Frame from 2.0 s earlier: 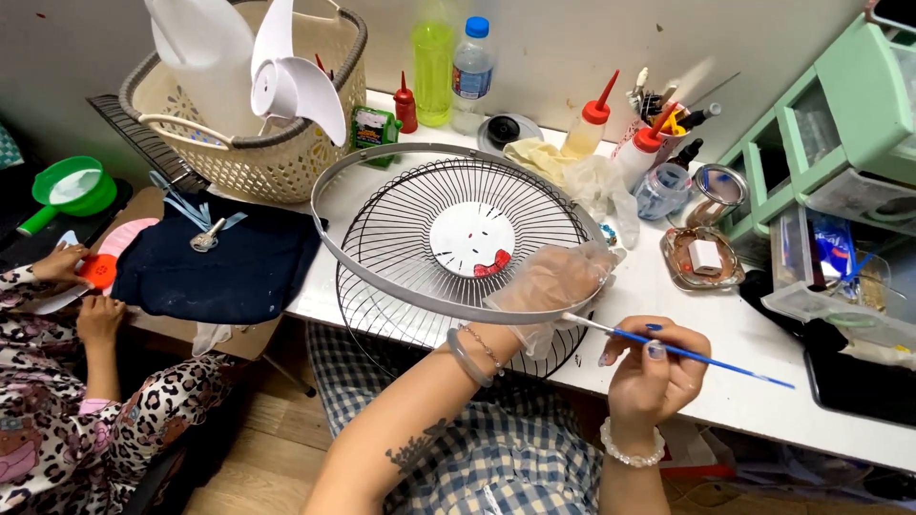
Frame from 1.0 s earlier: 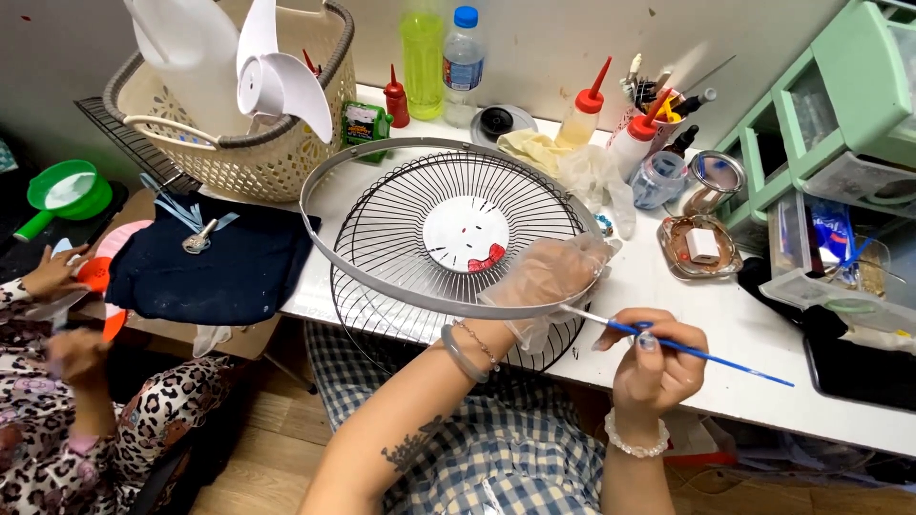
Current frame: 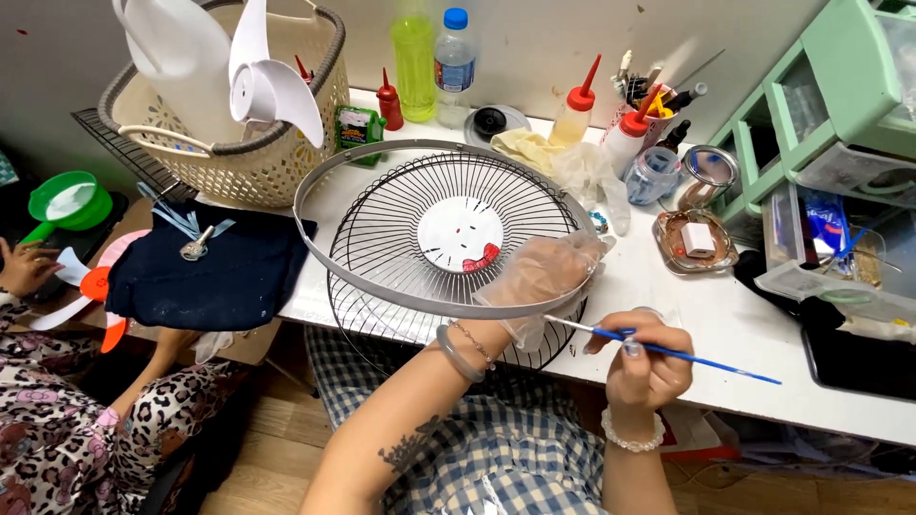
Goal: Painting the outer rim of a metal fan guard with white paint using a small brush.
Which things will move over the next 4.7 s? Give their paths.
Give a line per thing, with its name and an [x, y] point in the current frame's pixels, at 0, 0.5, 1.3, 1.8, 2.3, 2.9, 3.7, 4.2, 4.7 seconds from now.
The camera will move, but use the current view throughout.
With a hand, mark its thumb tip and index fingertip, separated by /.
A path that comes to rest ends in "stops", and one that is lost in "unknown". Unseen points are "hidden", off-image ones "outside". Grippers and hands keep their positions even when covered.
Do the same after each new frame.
gray fan guard rim ring: [447, 229] [445, 227] [447, 227] [465, 233] [462, 240] [445, 241] [453, 236] [449, 243] [448, 243]
small blue paintbrush: [663, 349] [666, 342] [674, 341] [704, 352] [678, 341] [743, 359] [727, 363] [744, 362] [716, 382]
left hand: [590, 274]/[591, 260] [600, 271]/[594, 262] [598, 266]/[588, 263] [619, 272]/[623, 255] [555, 310]/[589, 274] [554, 324]/[575, 307] [558, 320]/[577, 305] [555, 328]/[576, 306] [534, 305]/[576, 293]
right hand: [631, 339]/[630, 342] [634, 325]/[632, 329] [647, 323]/[647, 327] [692, 338]/[690, 322] [667, 331]/[662, 311] [722, 344]/[729, 338] [705, 345]/[705, 344] [732, 344]/[735, 346] [702, 375]/[712, 368]

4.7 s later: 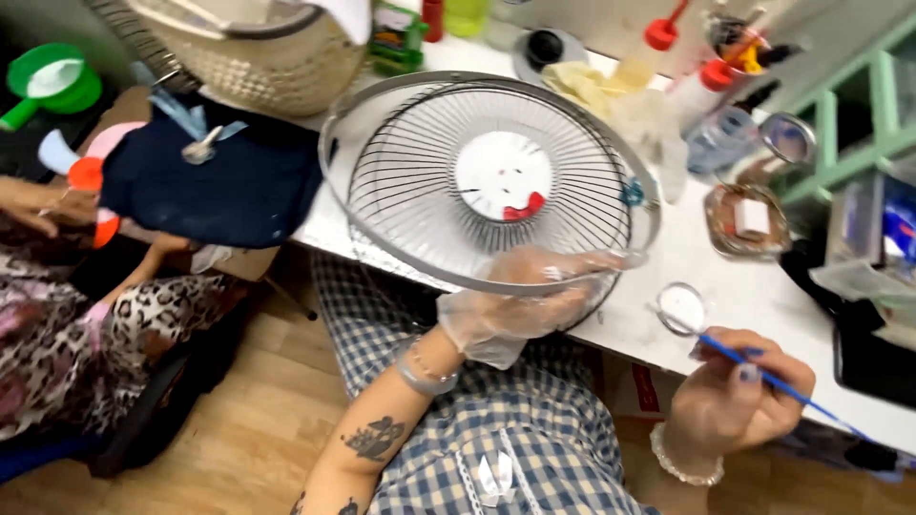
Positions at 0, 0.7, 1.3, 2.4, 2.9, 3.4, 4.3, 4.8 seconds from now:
small blue paintbrush: [759, 375] [598, 337] [586, 356] [636, 355] [614, 349] [610, 366] [664, 360] [654, 360]
left hand: [576, 267]/[628, 260] [592, 308]/[625, 265] [587, 307]/[627, 264] [581, 293]/[625, 271] [591, 293]/[629, 265] [594, 300]/[633, 264] [584, 293]/[629, 266] [587, 304]/[634, 269]
right hand: [746, 366]/[755, 359] [566, 325]/[555, 315] [561, 346]/[554, 333] [612, 343]/[606, 331] [590, 333]/[583, 329] [589, 352]/[580, 344] [640, 343]/[620, 340] [636, 341]/[625, 338]

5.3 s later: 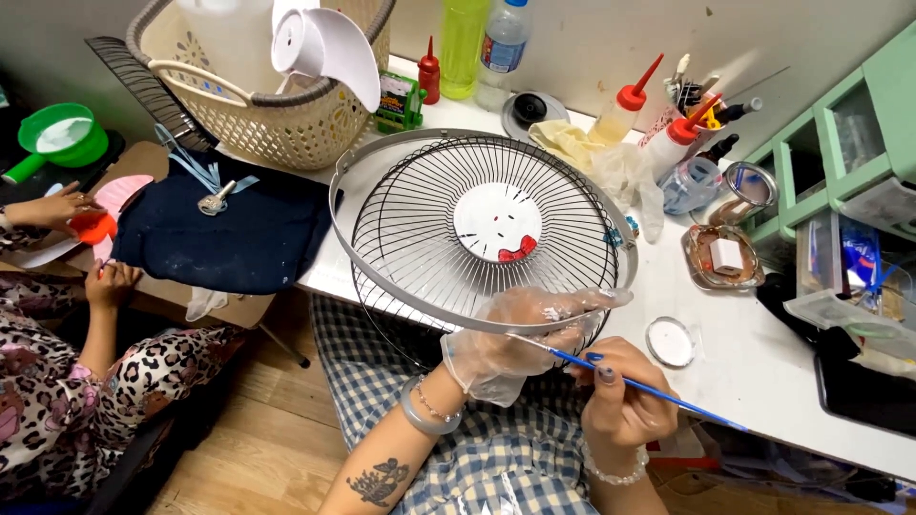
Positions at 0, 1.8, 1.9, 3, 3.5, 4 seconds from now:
gray fan guard rim ring: [484, 232] [482, 231] [489, 236] [530, 218] [524, 218] [505, 213]
small blue paintbrush: [627, 381] [714, 350] [671, 319] [704, 329] [688, 329] [773, 403]
left hand: [575, 326]/[602, 316] [568, 308]/[607, 296] [587, 328]/[612, 310] [641, 311]/[657, 248] [662, 303]/[652, 291] [643, 297]/[659, 271]
right hand: [608, 365]/[597, 361] [701, 349]/[700, 328] [630, 329]/[646, 318] [642, 313]/[667, 330] [631, 318]/[658, 331] [771, 397]/[757, 358]

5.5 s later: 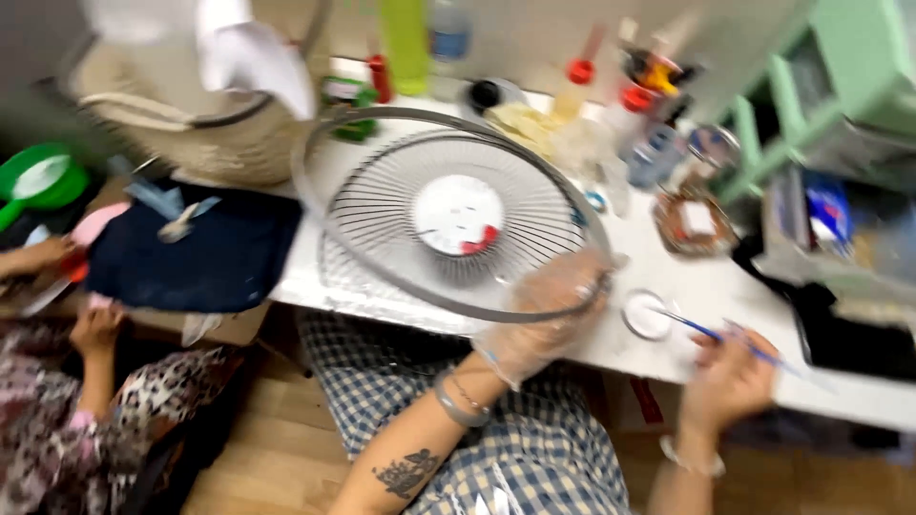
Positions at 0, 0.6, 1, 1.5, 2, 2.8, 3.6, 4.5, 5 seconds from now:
small blue paintbrush: [733, 343] [605, 400] [596, 371] [594, 377] [638, 374] [630, 364] [595, 381] [636, 369] [617, 373]
left hand: [604, 292]/[617, 259] [608, 290]/[621, 260] [599, 291]/[618, 261] [602, 287]/[616, 260] [604, 297]/[609, 263] [602, 287]/[611, 270] [598, 295]/[614, 264] [600, 293]/[599, 280] [599, 290]/[614, 261]
right hand: [736, 335]/[740, 333] [584, 390]/[589, 377] [564, 353]/[566, 343] [565, 359]/[567, 349] [605, 346]/[607, 337] [602, 350]/[602, 337] [570, 366]/[568, 356] [612, 353]/[610, 343] [599, 359]/[593, 352]

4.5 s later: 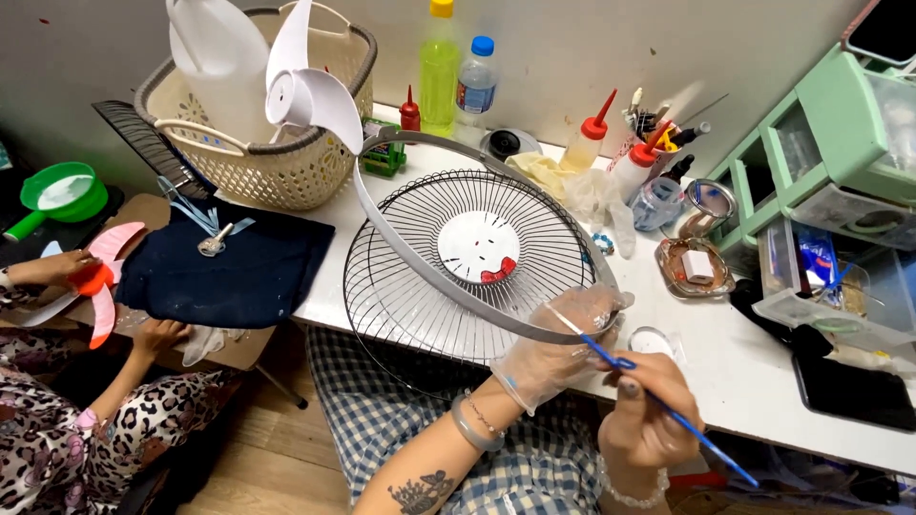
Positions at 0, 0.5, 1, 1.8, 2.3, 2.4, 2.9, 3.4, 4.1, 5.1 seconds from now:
small blue paintbrush: [654, 396] [637, 399] [650, 390] [646, 391] [646, 409] [639, 400] [673, 391] [653, 403] [694, 395] [744, 383]
left hand: [614, 329]/[613, 317] [611, 328]/[625, 301] [616, 337]/[626, 306] [604, 365]/[624, 307] [617, 329]/[627, 303] [614, 329]/[626, 302] [617, 328]/[626, 303] [624, 330]/[628, 306] [613, 324]/[626, 306] [622, 329]/[629, 307]
right hand: [632, 381]/[629, 372] [620, 386]/[614, 380] [638, 376]/[632, 367] [632, 375]/[626, 369] [630, 389]/[623, 383] [624, 382]/[618, 378] [661, 374]/[654, 369] [636, 390]/[631, 384] [684, 379]/[674, 379] [734, 368]/[731, 364]

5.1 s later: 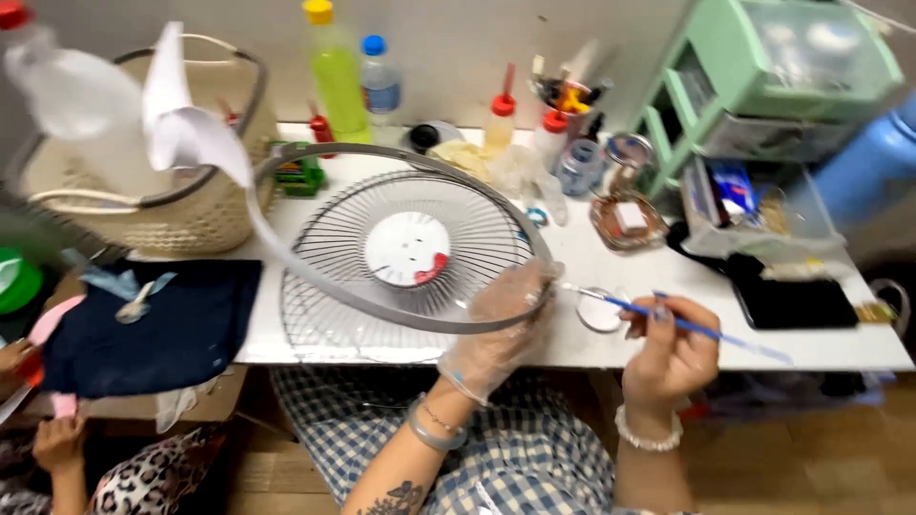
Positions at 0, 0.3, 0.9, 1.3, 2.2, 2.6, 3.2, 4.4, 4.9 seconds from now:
small blue paintbrush: [676, 322] [675, 319] [677, 311] [678, 311] [586, 366] [615, 357] [597, 360] [572, 374] [608, 353]
right hand: [663, 310]/[662, 306] [660, 308]/[657, 307] [667, 301]/[665, 300] [682, 299]/[680, 298] [572, 358]/[579, 346] [603, 348]/[615, 341] [584, 354]/[594, 344] [562, 372]/[569, 360] [597, 348]/[605, 342]

